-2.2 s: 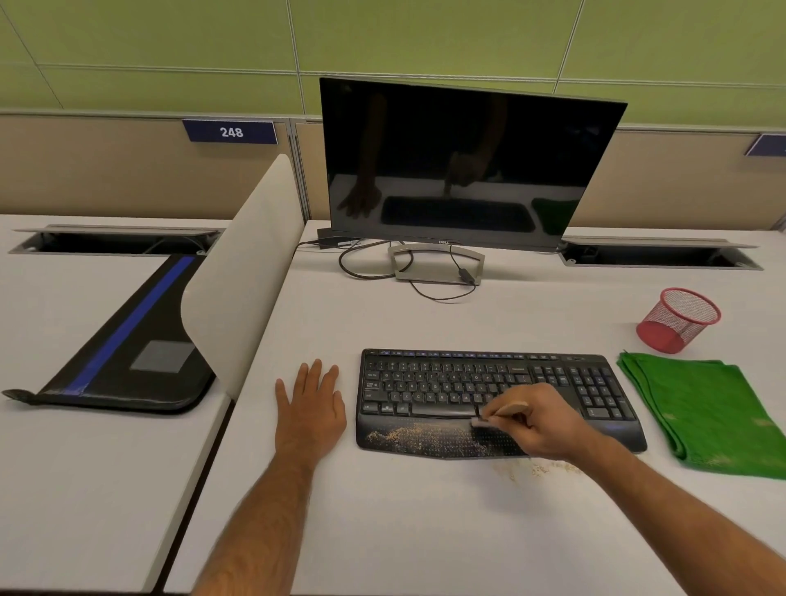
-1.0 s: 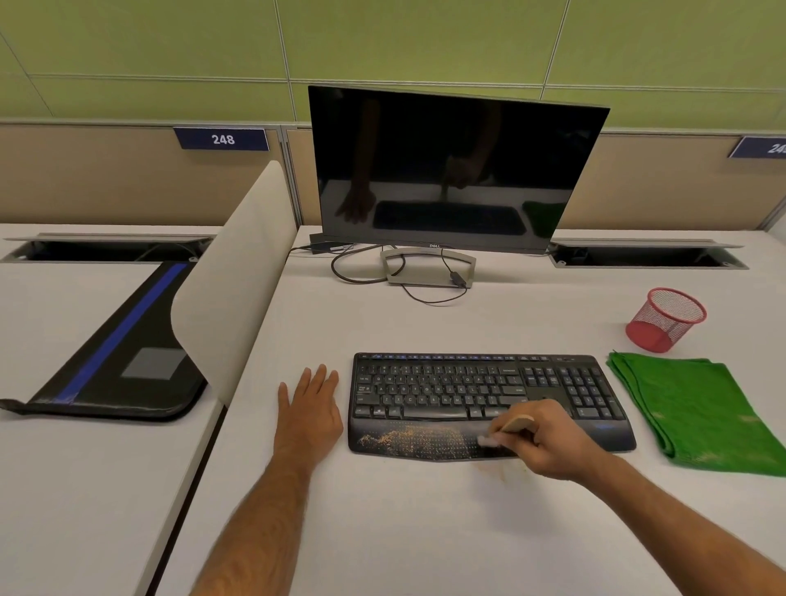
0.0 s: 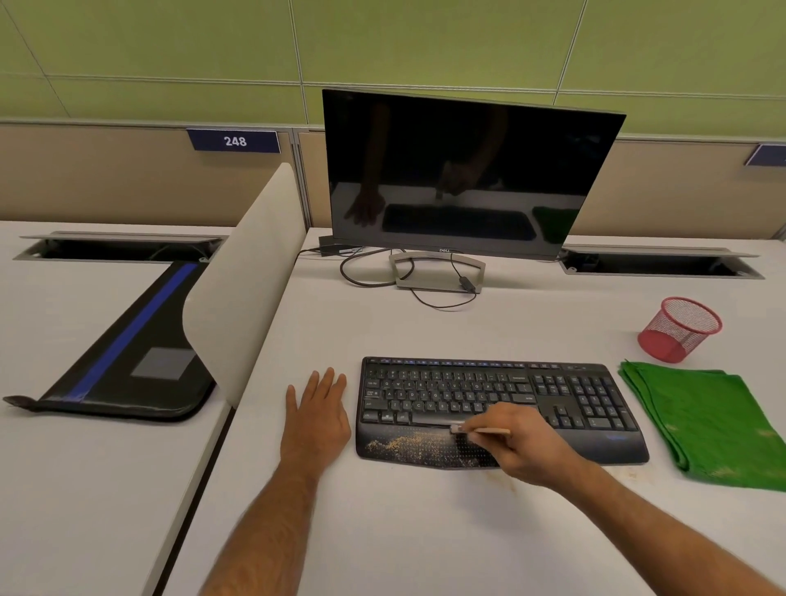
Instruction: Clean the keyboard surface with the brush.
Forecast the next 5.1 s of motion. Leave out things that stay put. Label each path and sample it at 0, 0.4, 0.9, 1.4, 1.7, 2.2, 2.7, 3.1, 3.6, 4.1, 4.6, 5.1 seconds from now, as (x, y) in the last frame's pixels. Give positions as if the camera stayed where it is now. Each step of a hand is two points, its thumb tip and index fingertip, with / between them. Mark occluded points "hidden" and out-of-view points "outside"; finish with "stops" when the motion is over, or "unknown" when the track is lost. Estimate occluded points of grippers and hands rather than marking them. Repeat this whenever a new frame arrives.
small wooden-handled brush: (480, 430) (483, 448) (489, 442) (470, 441) (463, 441) (449, 435) (449, 441) (465, 452) (478, 461) (448, 463) (430, 444) (413, 451)
right hand: (472, 439)/(463, 436) (477, 453)/(468, 452) (479, 447)/(469, 446) (458, 440)/(449, 439) (452, 442)/(443, 442) (440, 440)/(428, 434) (439, 443)/(427, 443) (454, 455)/(440, 447) (469, 460)/(457, 458) (441, 463)/(430, 459) (419, 448)/(407, 443) (407, 454)/(395, 451)

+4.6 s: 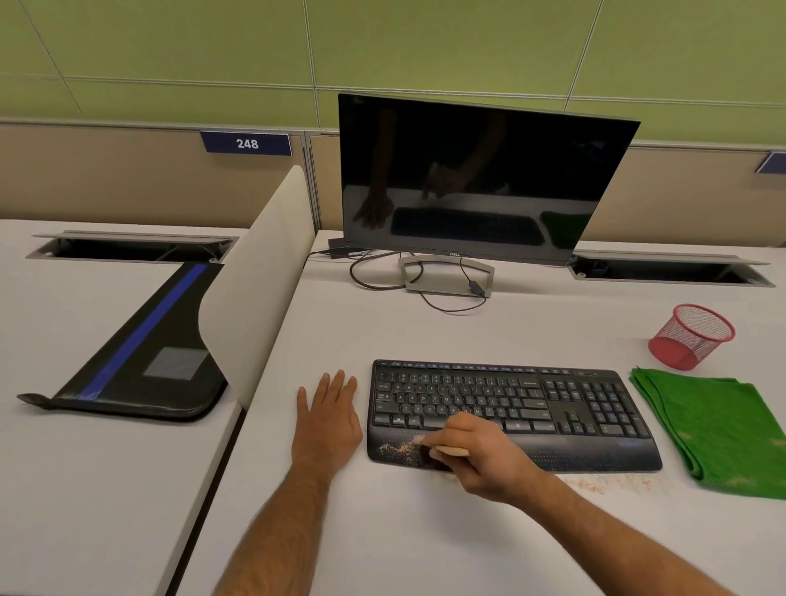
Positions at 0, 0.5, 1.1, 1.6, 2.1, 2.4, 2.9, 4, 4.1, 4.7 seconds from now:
small wooden-handled brush: (443, 449) (426, 455) (411, 460) (409, 450) (429, 430) (440, 445) (423, 460) (545, 442) (549, 448) (623, 399)
left hand: (347, 403)/(350, 372) (348, 403)/(350, 373) (348, 402)/(350, 373) (348, 404)/(350, 375) (348, 404)/(349, 372) (348, 404)/(349, 372) (348, 404)/(350, 372) (375, 391)/(365, 370) (387, 391)/(376, 368) (471, 394)/(438, 361)
right hand: (432, 452)/(420, 447) (420, 458)/(408, 455) (406, 464)/(394, 463) (404, 455)/(389, 449) (420, 435)/(416, 440) (431, 454)/(429, 461) (419, 464)/(400, 456) (539, 454)/(532, 459) (541, 457)/(541, 464) (618, 401)/(610, 397)

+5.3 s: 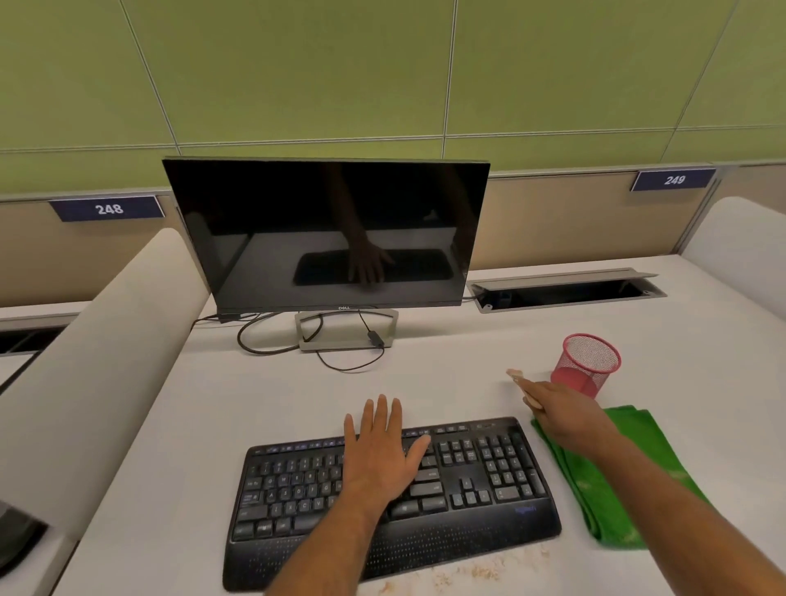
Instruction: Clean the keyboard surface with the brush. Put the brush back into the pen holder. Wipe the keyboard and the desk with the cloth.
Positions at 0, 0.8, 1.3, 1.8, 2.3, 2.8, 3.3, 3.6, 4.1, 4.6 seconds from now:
small wooden-handled brush: (527, 393) (507, 375) stops
green cloth: (614, 479) (614, 479) (614, 479) (614, 479) (614, 479) (633, 469) (615, 441) (596, 433) (590, 464) (557, 419)
left hand: (424, 434)/(393, 396) (444, 418)/(407, 388) (481, 417)/(441, 377) (581, 444)/(531, 394) (599, 458)/(542, 438) (591, 446)/(577, 451) (567, 429)/(561, 401) (548, 424)/(547, 406) (548, 412)/(555, 402) (410, 408)/(396, 389)
right hand: (532, 402)/(516, 369) (513, 404)/(510, 361) (522, 409)/(521, 368) (604, 446)/(598, 399) (658, 459)/(676, 453) (657, 457)/(674, 448) (648, 437)/(640, 411) (640, 452)/(649, 437) (572, 458)/(561, 445) (562, 411)/(550, 394)

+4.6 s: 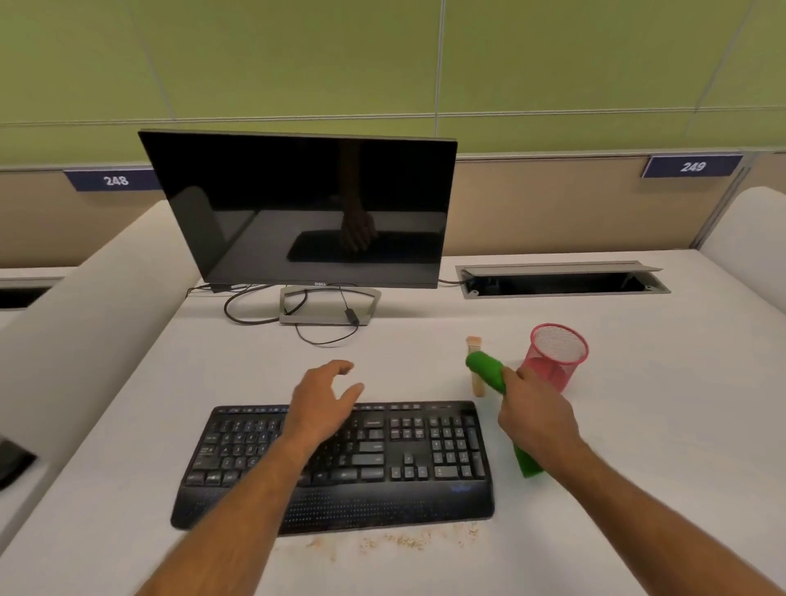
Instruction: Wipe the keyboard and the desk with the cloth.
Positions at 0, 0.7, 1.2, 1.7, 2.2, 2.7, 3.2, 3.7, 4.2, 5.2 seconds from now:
green cloth: (505, 406) (482, 431) (365, 417) (257, 417) (233, 452) (256, 493) (361, 485) (445, 457) (452, 445) (547, 457)
black keyboard: (338, 463) (338, 463) (338, 463) (338, 463) (338, 463) (338, 463) (338, 463) (338, 463) (326, 452) (312, 374)
left hand: (360, 383)/(352, 364) (178, 442)/(202, 417) (171, 444)/(201, 414) (172, 443)/(204, 422) (196, 469)/(199, 419) (177, 446)/(202, 415) (186, 446)/(201, 417) (189, 442)/(203, 420) (186, 416)/(202, 416) (166, 351)/(186, 357)
right hand: (510, 399)/(503, 381) (430, 414)/(450, 387) (307, 414)/(320, 383) (189, 436)/(201, 403) (176, 496)/(170, 458) (214, 544)/(196, 505) (321, 527)/(307, 481) (401, 479)/(399, 438) (405, 459)/(404, 422) (489, 440)/(510, 422)

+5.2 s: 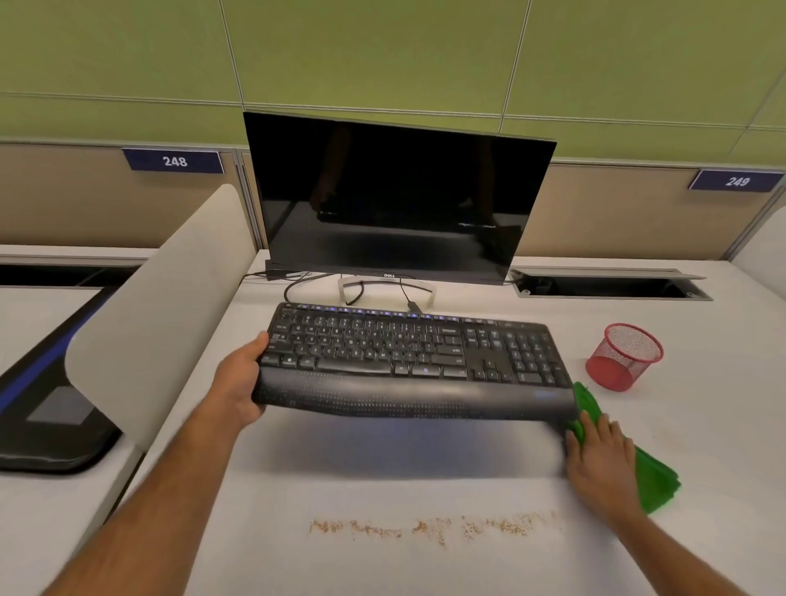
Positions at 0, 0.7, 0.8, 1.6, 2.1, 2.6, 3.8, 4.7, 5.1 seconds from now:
green cloth: (623, 451) (508, 394) (482, 386) (306, 411) (306, 479) (394, 522) (609, 530) (634, 548) (677, 570)
black keyboard: (414, 361) (388, 300) (388, 299) (368, 319) (366, 347) (384, 383) (402, 415) (401, 427) (398, 426)
left hand: (269, 332)/(289, 339) (247, 281)/(262, 285) (248, 281)/(263, 285) (235, 305)/(251, 308) (232, 335)/(249, 339) (250, 368)/(265, 372) (274, 394)/(286, 399) (287, 401)/(275, 419) (303, 415)/(265, 419)
right hand: (573, 432)/(588, 416) (474, 387)/(480, 363) (453, 382)/(457, 356) (289, 439)/(274, 413) (316, 479)/(293, 489) (392, 501)/(374, 517) (611, 511)/(587, 525) (648, 533)/(620, 543) (684, 550)/(658, 559)

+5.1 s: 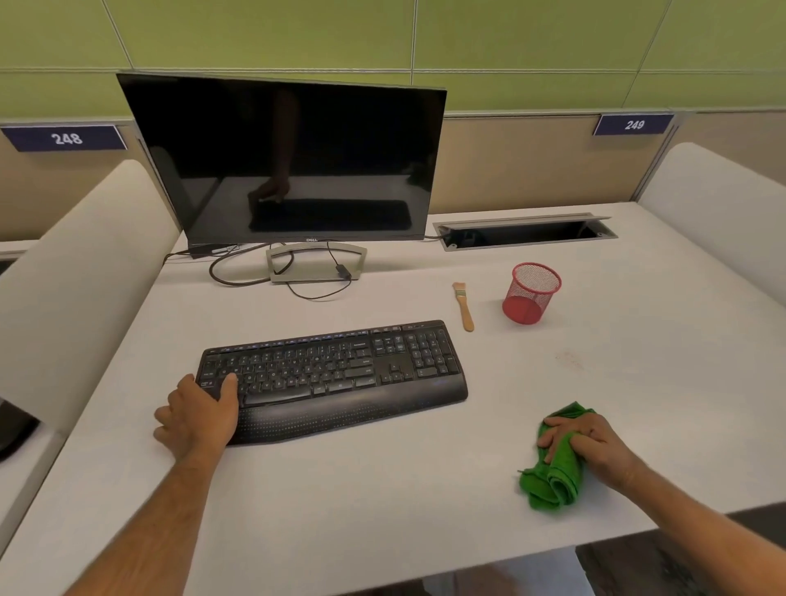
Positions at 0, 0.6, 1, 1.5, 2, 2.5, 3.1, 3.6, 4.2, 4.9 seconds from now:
green cloth: (559, 458) (588, 398) (650, 342) (609, 354) (555, 388) (558, 456) (593, 544) (592, 553) (529, 496) (618, 573)
left hand: (228, 378)/(191, 388) (376, 361)/(346, 337) (463, 382)/(428, 353) (462, 383)/(429, 357) (463, 393)/(428, 359) (464, 435)/(423, 387) (461, 453)/(420, 400) stops
right hand: (566, 442)/(543, 452) (605, 387)/(585, 385) (654, 342)/(641, 331) (587, 362)/(571, 345) (552, 401)/(529, 382) (559, 455)/(535, 449) (608, 539)/(577, 539) (615, 537)/(631, 547) (542, 508)/(512, 502) (642, 561)/(652, 568)

